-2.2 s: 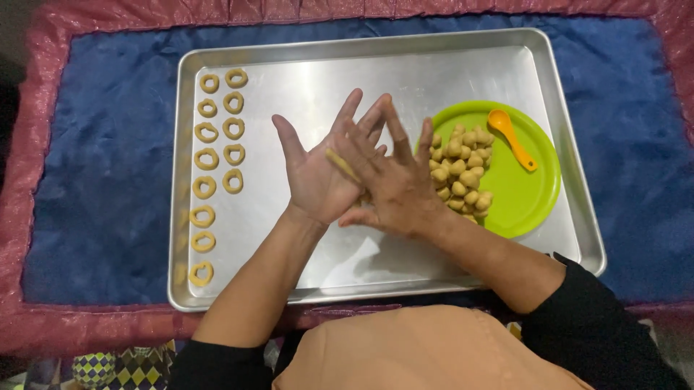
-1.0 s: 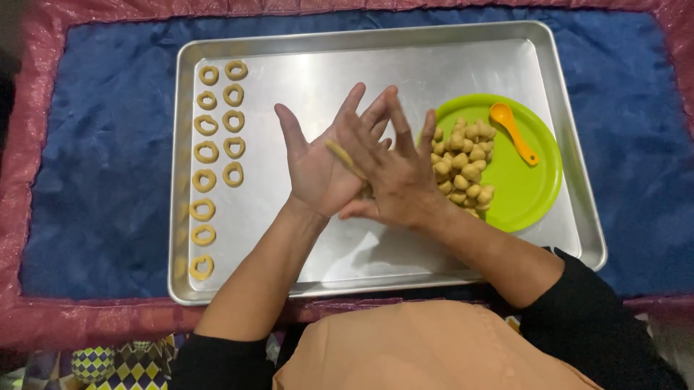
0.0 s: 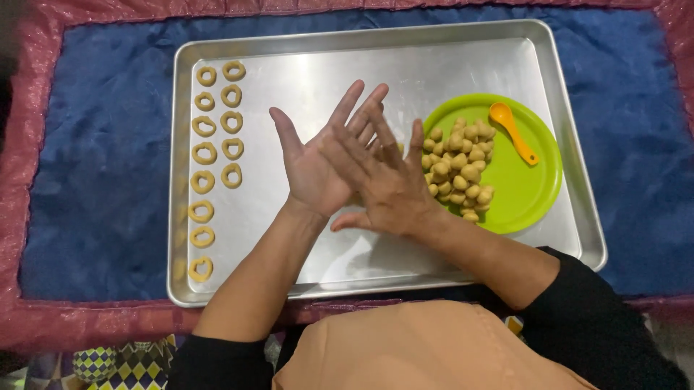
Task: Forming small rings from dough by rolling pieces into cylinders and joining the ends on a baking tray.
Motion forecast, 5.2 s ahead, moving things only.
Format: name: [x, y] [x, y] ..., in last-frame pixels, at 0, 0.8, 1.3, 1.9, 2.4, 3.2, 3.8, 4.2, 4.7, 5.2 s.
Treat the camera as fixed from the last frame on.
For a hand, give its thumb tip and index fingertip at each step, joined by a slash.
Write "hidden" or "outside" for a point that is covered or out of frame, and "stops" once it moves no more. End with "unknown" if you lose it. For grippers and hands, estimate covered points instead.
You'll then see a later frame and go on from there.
small piece of yellow dough: [334, 156] [337, 155] [365, 167] [350, 130] [371, 137] [371, 146] [229, 199] [210, 205] [212, 206] [216, 206]
left hand: [270, 113]/[360, 84] [258, 110]/[355, 78] [321, 108]/[391, 108] [336, 105]/[349, 109] [363, 119]/[356, 106] [367, 141]/[369, 128] [229, 196]/[220, 193] [208, 202]/[204, 198] [212, 212]/[215, 207] [233, 159]/[227, 137]
right hand: [327, 228]/[326, 142] [351, 197]/[348, 124] [364, 150]/[366, 142] [347, 166]/[358, 150] [384, 131]/[388, 119] [369, 136]/[373, 126] [239, 183]/[240, 177] [230, 189]/[230, 187] [233, 190]/[228, 194] [367, 135]/[352, 141]

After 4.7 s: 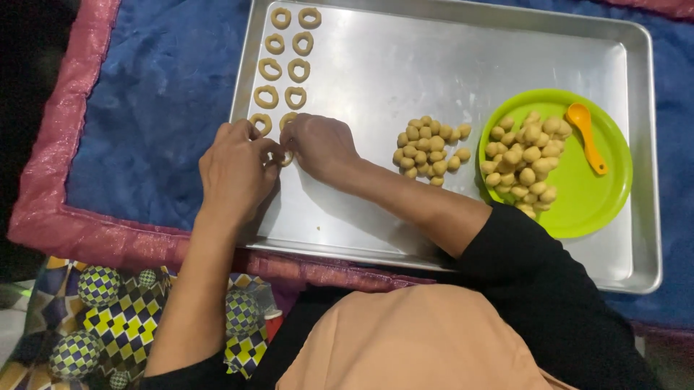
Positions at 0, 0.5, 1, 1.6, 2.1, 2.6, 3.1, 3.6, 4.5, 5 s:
small piece of yellow dough: [282, 156] [292, 157] [306, 157] stops
small piece of yellow dough: hidden hidden hidden [436, 135] [430, 136] [434, 127] [424, 127] [409, 144] [409, 132] [406, 134]
left hand: [271, 164]/[276, 159] [319, 110]/[319, 85] [484, 54]/[500, 55] [376, 67]/[471, 41] [374, 59]/[472, 39] [372, 65]/[469, 46] [367, 64]/[461, 47] [365, 59]/[461, 44] [364, 58]/[457, 49] [366, 61]/[459, 50]
right hand: [294, 145]/[288, 148] [448, 112]/[431, 115] [457, 162]/[457, 152] [400, 225]/[406, 147] [404, 216]/[419, 136] [409, 195]/[429, 116] [405, 192]/[422, 117] [400, 225]/[400, 150] [396, 214]/[403, 133] [397, 225]/[400, 140]

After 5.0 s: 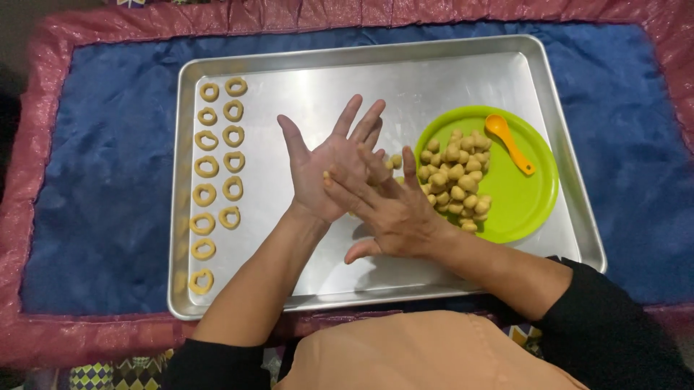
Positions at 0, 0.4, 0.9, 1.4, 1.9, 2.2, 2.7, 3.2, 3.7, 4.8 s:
small piece of yellow dough: [329, 175] [332, 173] [336, 169] [340, 163] [355, 169] [365, 173] [380, 160] [362, 136] [366, 142] [386, 147]
left hand: [276, 120]/[360, 95] [284, 121]/[370, 99] [286, 121]/[372, 97] [286, 122]/[374, 98] [283, 121]/[370, 95] [300, 128]/[389, 100] [375, 138]/[381, 139] [351, 117]/[357, 113] [357, 122]/[356, 114] [384, 148]/[381, 137]
right hand: [339, 260]/[325, 181] [344, 237]/[341, 155] [339, 250]/[335, 166] [339, 242]/[340, 157] [332, 239]/[332, 160] [374, 182]/[369, 134] [400, 134]/[393, 122] [370, 166]/[374, 152] [367, 168]/[376, 150] [388, 141]/[392, 133]

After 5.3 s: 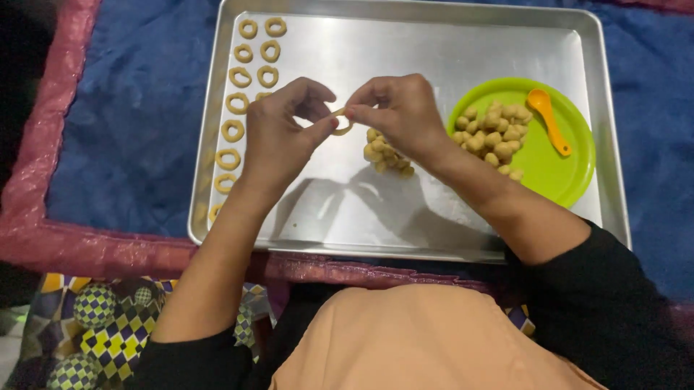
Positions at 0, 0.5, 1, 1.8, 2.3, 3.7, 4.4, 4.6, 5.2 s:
small piece of yellow dough: [340, 121] [253, 179] [253, 178] [273, 176] stops
small piece of yellow dough: hidden hidden hidden hidden [413, 112] [368, 124] [383, 113] [375, 125] [369, 122]
left hand: [335, 123]/[333, 102] [248, 179]/[243, 164] [236, 168]/[235, 160] [432, 55]/[434, 42] [398, 46]/[433, 43] [305, 49]/[377, 20] [324, 53]/[397, 32] [325, 51]/[398, 26] [318, 47]/[398, 19]
right hand: [349, 113]/[348, 107] [257, 167]/[269, 165] [266, 164]/[270, 166] [406, 149]/[392, 140] [412, 116]/[417, 106] [366, 217]/[362, 133] [369, 195]/[382, 110] [372, 220]/[371, 134] [369, 221]/[366, 130]

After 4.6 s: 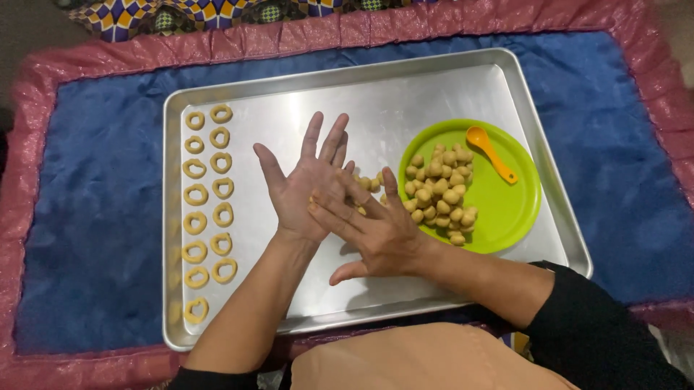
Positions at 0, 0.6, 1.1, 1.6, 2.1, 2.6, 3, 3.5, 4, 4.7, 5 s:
small piece of yellow dough: [313, 200] [307, 200] [319, 186] [332, 180] [313, 191] [318, 181] [324, 183] [330, 184] [315, 185] [348, 188] [362, 168]
left hand: [250, 151]/[318, 109] [242, 150]/[316, 105] [249, 151]/[331, 105] [257, 148]/[339, 111] [250, 149]/[336, 111] [255, 147]/[343, 111] [254, 145]/[345, 108] [258, 146]/[347, 113] [255, 145]/[342, 113] [279, 152]/[372, 119] [335, 147]/[375, 140]
right hand: [330, 288]/[312, 208] [327, 290]/[307, 206] [328, 265]/[320, 180] [327, 242]/[327, 159] [329, 272]/[315, 190] [323, 255]/[318, 173] [331, 274]/[312, 195] [327, 248]/[328, 161] [325, 264]/[313, 188] [339, 203]/[345, 171] [358, 172]/[363, 159]

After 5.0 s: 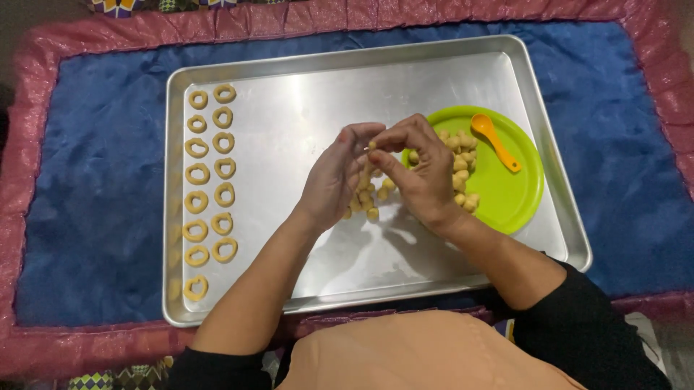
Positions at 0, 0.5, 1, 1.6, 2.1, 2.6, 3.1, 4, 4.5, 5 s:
small piece of yellow dough: [370, 152] [359, 144] [354, 138] [373, 148] [335, 170] [217, 261] [211, 271] [217, 272] stops
left hand: [343, 129]/[383, 124] [357, 126]/[363, 135] [337, 121]/[328, 117] [375, 152]/[367, 139] [337, 173]/[335, 152] [208, 266]/[203, 246] [206, 268]/[200, 256] [304, 142]/[303, 126] [346, 126]/[350, 116] [278, 114]/[337, 85]
right hand: [365, 156]/[371, 143] [358, 168]/[368, 148] [378, 153]/[375, 140] [379, 142]/[382, 130] [336, 162]/[342, 155] [225, 252]/[230, 247] [214, 257]/[223, 253] [340, 173]/[330, 156] [349, 181]/[340, 174] [322, 225]/[317, 173]

